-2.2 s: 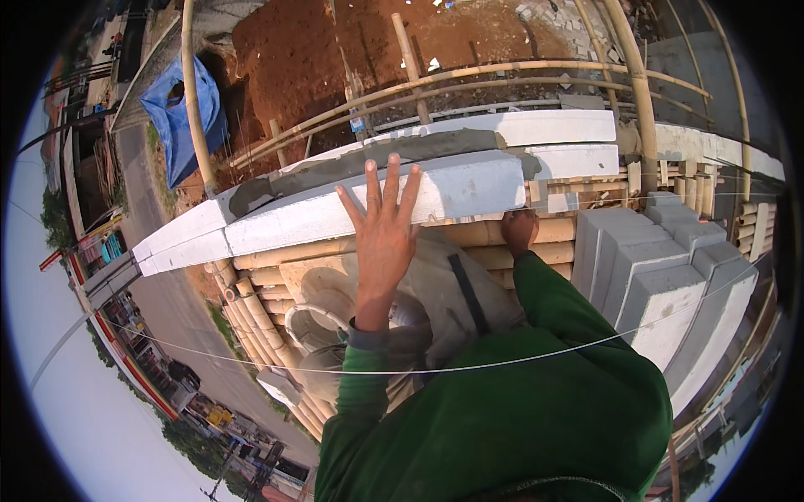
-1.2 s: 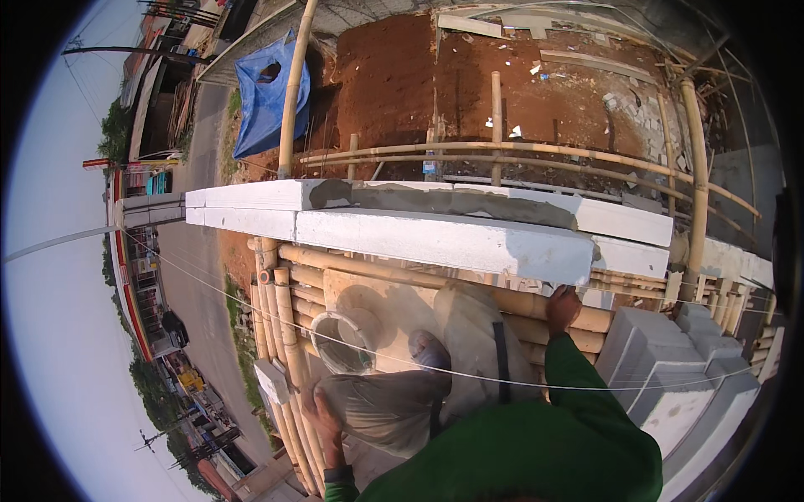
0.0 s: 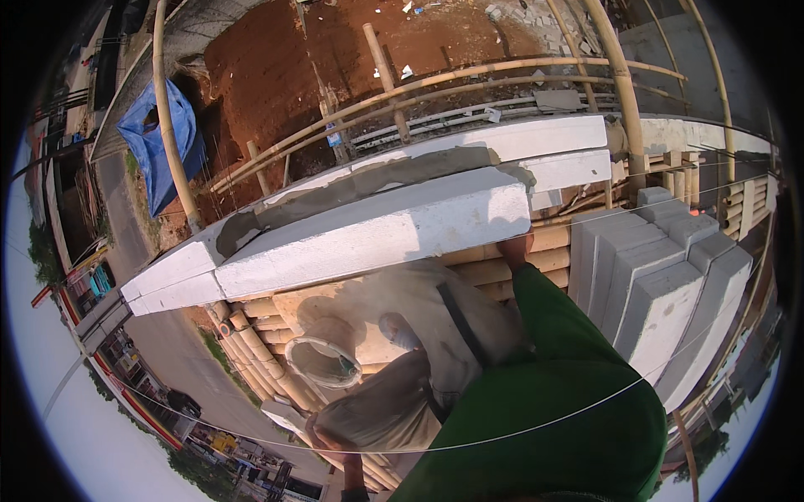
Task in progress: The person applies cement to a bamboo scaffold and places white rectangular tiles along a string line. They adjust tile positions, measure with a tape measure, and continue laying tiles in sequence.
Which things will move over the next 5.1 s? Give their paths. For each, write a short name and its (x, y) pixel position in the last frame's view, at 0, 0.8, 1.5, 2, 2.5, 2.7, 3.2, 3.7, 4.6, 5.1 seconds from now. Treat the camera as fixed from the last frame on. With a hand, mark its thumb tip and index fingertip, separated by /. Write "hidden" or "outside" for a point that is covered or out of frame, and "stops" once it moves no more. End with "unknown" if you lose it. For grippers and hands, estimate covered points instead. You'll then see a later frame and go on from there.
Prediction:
left hand: (315, 432)/(316, 416) (313, 401)/(315, 392) (352, 383)/(362, 360) (350, 321)/(351, 318) (252, 242)/(254, 239) (246, 243)/(248, 241) (271, 235)/(272, 233) (328, 218)/(322, 215) (628, 277)/(623, 254) (317, 376)/(308, 386)
right hand: (498, 228)/(503, 223) (504, 242)/(508, 227) (511, 231)/(511, 228) (510, 225)/(511, 217) (559, 247)/(563, 234) (574, 270)/(578, 258) (563, 266)/(564, 254) (559, 275)/(563, 260) (550, 271)/(549, 267) (542, 273)/(543, 266)

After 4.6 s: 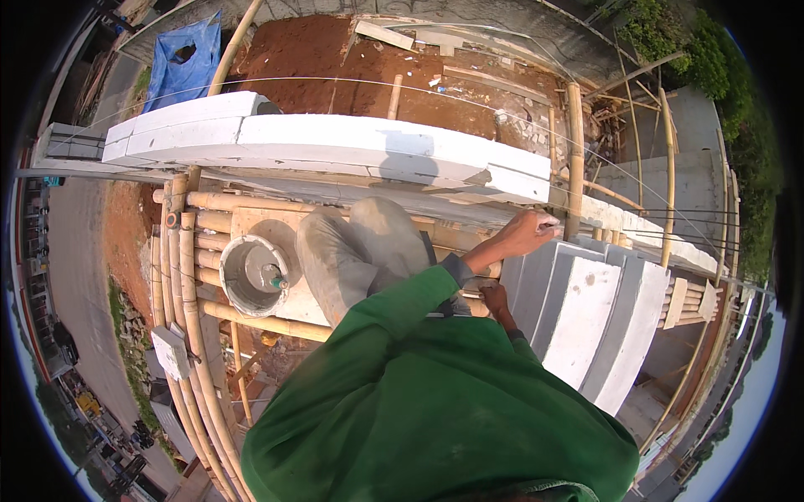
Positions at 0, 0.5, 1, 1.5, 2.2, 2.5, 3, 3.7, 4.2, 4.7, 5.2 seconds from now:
white rectangular concrete block: (634, 336) (634, 336) (634, 336) (634, 336) (634, 336) (627, 353) (625, 358) (614, 355) (617, 363) (572, 336) (596, 352)
left hand: (554, 235)/(550, 226) (270, 238)/(258, 240) (247, 225)/(236, 226) (376, 217)/(376, 213) (493, 217)/(491, 207) (605, 243)/(603, 226) (620, 263)/(620, 245) (628, 256)/(624, 244) (628, 248)/(624, 241) (579, 258)/(569, 239) (636, 271)/(613, 249)
right hand: (480, 288)/(480, 287) (473, 285)/(475, 283) (566, 284)/(586, 280) (567, 272)/(598, 280) (547, 282)/(577, 272) (587, 429)/(582, 443) (552, 436)/(554, 432) (566, 433)/(544, 441) (568, 431)/(546, 440) (567, 432)/(546, 442) (565, 441)/(555, 432)

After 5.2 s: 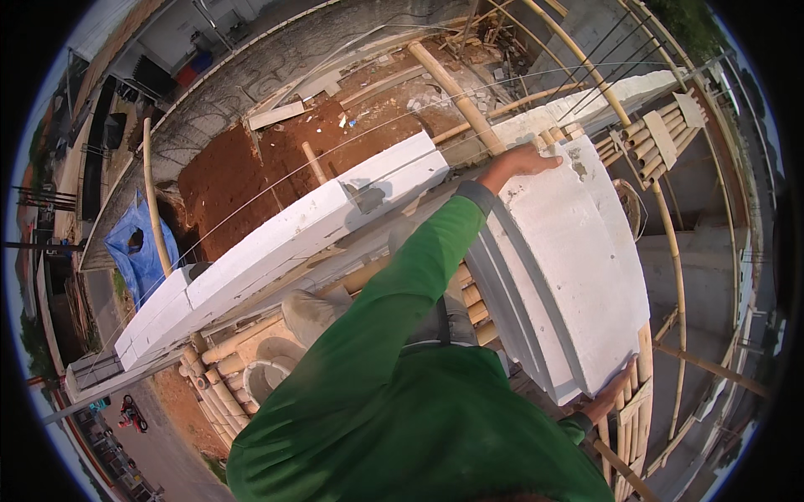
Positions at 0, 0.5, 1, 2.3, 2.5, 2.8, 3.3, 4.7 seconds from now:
white rectangular concrete block: (580, 270) (579, 269) (561, 280) (524, 222) (439, 146) outside (228, 130) (264, 241)
left hand: (565, 160)/(536, 156) (526, 125)/(547, 136) (531, 122)/(550, 158) (522, 339)/(528, 290) (430, 379)/(387, 352) (255, 395)/(247, 409) (254, 261)/(223, 275) (257, 264)/(225, 278)
right hand: (632, 358)/(620, 353) (636, 409)/(635, 391) (630, 413)/(635, 395) (646, 272)/(662, 232) (666, 194)/(675, 120) (490, 7)/outside (221, 110)/(182, 66) (290, 221)/(268, 195)

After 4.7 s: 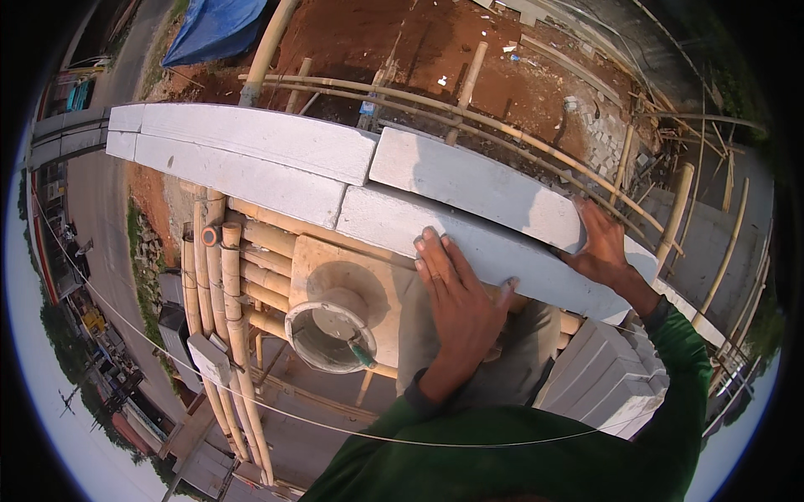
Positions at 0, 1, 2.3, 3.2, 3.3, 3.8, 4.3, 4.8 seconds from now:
white rectangular concrete block: (477, 186) (494, 199) (558, 206) (552, 239) (554, 232) (569, 238) (556, 238) (548, 159)
left hand: (510, 280)/(446, 242) (517, 245)/(504, 190) (540, 193)/(516, 176) (530, 211)/(519, 192) (533, 215)/(525, 197) (549, 221)/(534, 203) (536, 208)/(523, 190) (535, 187)/(518, 170)
right hand: (561, 251)/(573, 198) (548, 240)/(542, 196) (651, 269)/(640, 279) (647, 247)/(638, 263) (657, 256)/(647, 268) (642, 257)/(636, 270) (642, 238)/(634, 251) (566, 302)/(568, 297)

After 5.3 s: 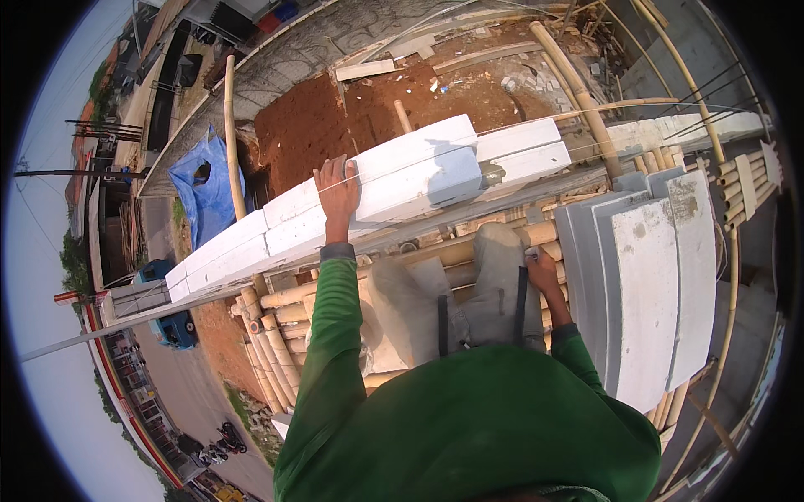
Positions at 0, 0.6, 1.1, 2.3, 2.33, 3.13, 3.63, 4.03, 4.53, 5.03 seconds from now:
green-handled metal trowel: hidden (351, 351) (350, 343) (367, 308) (367, 306) (351, 319) (512, 230) (516, 176) (489, 177) (506, 180)
left hand: (350, 164)/(344, 157) (400, 296)/(387, 295) (360, 333)/(367, 342) (383, 354)/(392, 347) (383, 354)/(392, 347) (380, 359)/(390, 349) (372, 351)/(383, 346) (379, 300)/(371, 305) stops
right hand: (528, 257)/(528, 253) (523, 239)/(526, 229) (466, 258)/(467, 247) (374, 290)/(366, 284) (374, 287)/(366, 282) (359, 315)/(373, 308) (521, 252)/(525, 258) (515, 199)/(522, 199) (493, 206)/(497, 203) (525, 210)/(522, 214)

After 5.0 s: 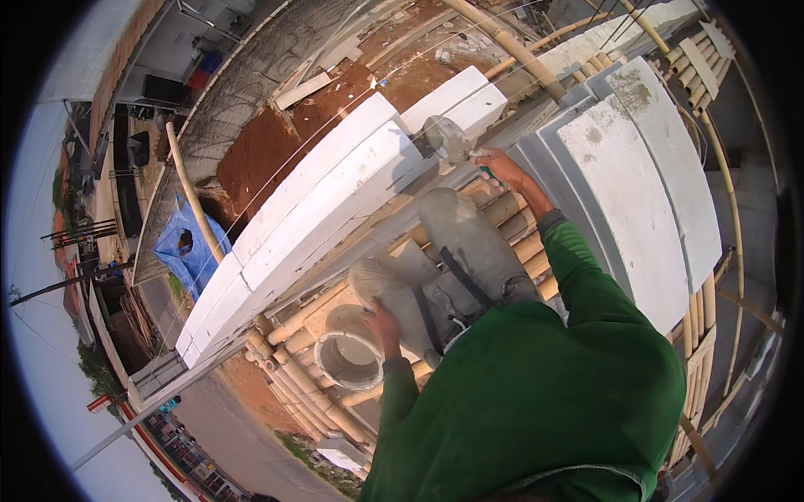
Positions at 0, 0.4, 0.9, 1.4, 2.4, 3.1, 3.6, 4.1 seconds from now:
green-handled metal trowel: (448, 142) (437, 197) (348, 334) (357, 344) (357, 344) (357, 344) (357, 344) hidden
orange and black tape measure: (271, 365) (271, 365) (271, 365) (271, 365) (271, 365) (272, 363) (273, 354) (276, 338)
left hand: (374, 299)/(363, 307) (394, 277)/(370, 296) (389, 277)/(370, 290) (388, 284)/(372, 287) (389, 372)/(394, 369) (270, 347)/(265, 356) (260, 319)/(257, 326) (273, 313)/(283, 303)
right hand: (476, 162)/(475, 167) (458, 212)/(459, 215) (351, 337)/(345, 330) (376, 319)/(371, 306) (597, 112)/(593, 94) (593, 169)/(614, 135) (601, 177)/(619, 137) (565, 176)/(580, 143)

